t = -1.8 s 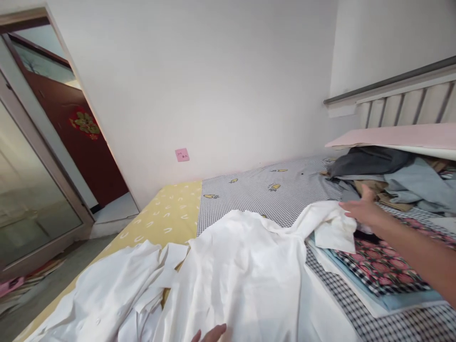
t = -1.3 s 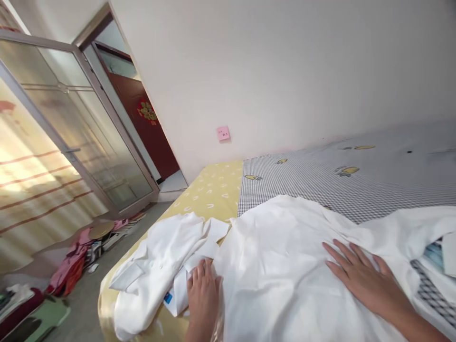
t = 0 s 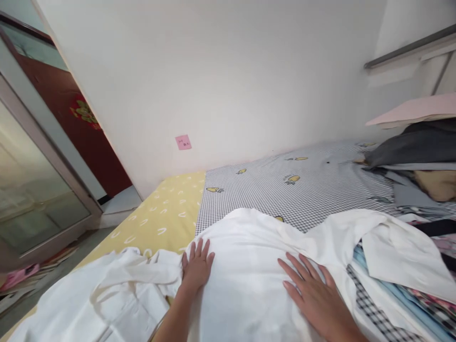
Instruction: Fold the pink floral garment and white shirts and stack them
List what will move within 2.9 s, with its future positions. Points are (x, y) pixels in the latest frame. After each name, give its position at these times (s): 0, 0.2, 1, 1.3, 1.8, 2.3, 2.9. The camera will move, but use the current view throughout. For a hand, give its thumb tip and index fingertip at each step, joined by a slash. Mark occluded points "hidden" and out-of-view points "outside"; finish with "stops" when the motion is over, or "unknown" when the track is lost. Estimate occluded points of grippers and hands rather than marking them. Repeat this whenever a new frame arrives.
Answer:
white long-sleeved shirt: (249, 290) (250, 280) (258, 282) (261, 287) (278, 341) outside outside
left hand: (212, 253)/(210, 241) (209, 250)/(205, 239) (214, 252)/(214, 239) (214, 250)/(212, 237) (214, 296)/(218, 275) outside outside
right hand: (286, 281)/(279, 261) (286, 272)/(278, 256) (277, 225)/(274, 216) (294, 299)/(276, 273) (309, 305)/(294, 288) outside unknown

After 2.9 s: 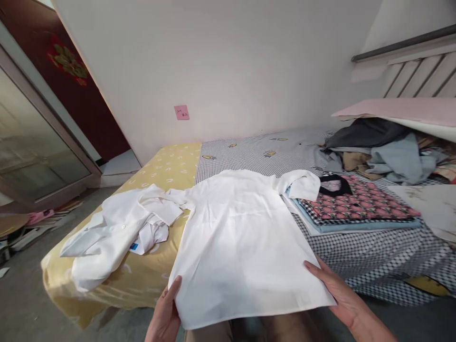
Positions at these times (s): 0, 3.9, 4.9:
white long-sleeved shirt: (242, 237) (238, 229) (237, 221)
left hand: (184, 278)/(185, 273) (174, 247)/(180, 235) (205, 222)/(203, 212)
right hand: (300, 261)/(295, 248) (289, 228)/(287, 227) (257, 222)/(255, 213)

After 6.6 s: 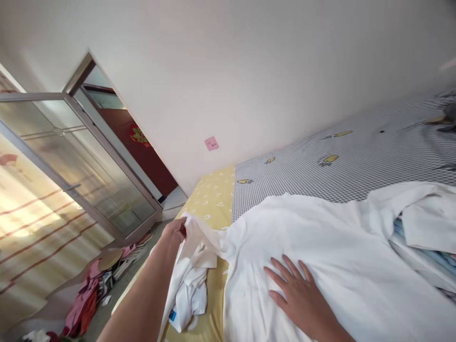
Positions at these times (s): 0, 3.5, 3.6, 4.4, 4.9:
white long-sleeved shirt: (303, 261) (339, 340) outside outside outside
left hand: (188, 210)/(187, 214) outside outside outside outside
right hand: (274, 288)/(264, 270) outside outside outside outside

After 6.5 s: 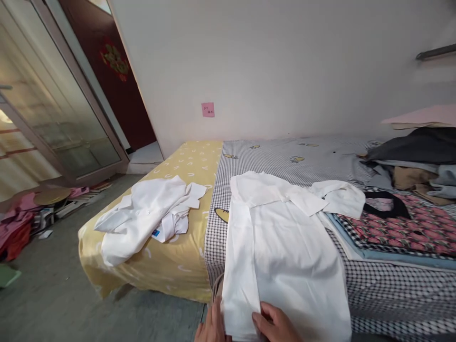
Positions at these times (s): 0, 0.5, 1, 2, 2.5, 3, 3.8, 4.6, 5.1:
white long-sleeved shirt: (279, 247) (280, 235) (280, 225) (275, 221) (273, 221) (271, 221) (275, 225) (278, 220) (274, 218)
right hand: (248, 310)/(256, 322) (261, 276)/(259, 282) (279, 233)/(274, 234) unknown

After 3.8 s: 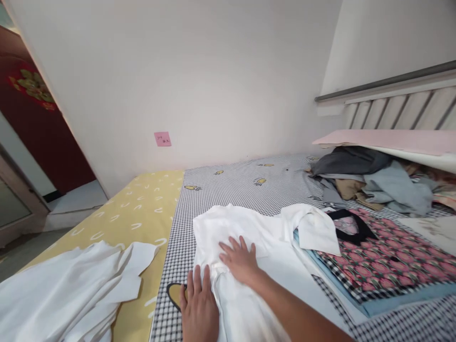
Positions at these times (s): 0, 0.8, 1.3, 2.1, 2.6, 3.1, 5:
white long-sleeved shirt: (260, 290) (262, 281) (256, 283) (249, 295) (251, 274) (256, 320) (242, 331)
left hand: (202, 293)/(207, 269) (204, 289)/(205, 268) (204, 289)/(205, 269) (205, 293)/(208, 270) (209, 297)/(210, 277) (211, 283)/(208, 266) (180, 258)/(182, 250)
right hand: (223, 252)/(221, 240) (322, 218)/(340, 210) (359, 201)/(354, 205) (206, 165)/(203, 170) (140, 256)/(154, 230) (346, 312)/(336, 313) outside

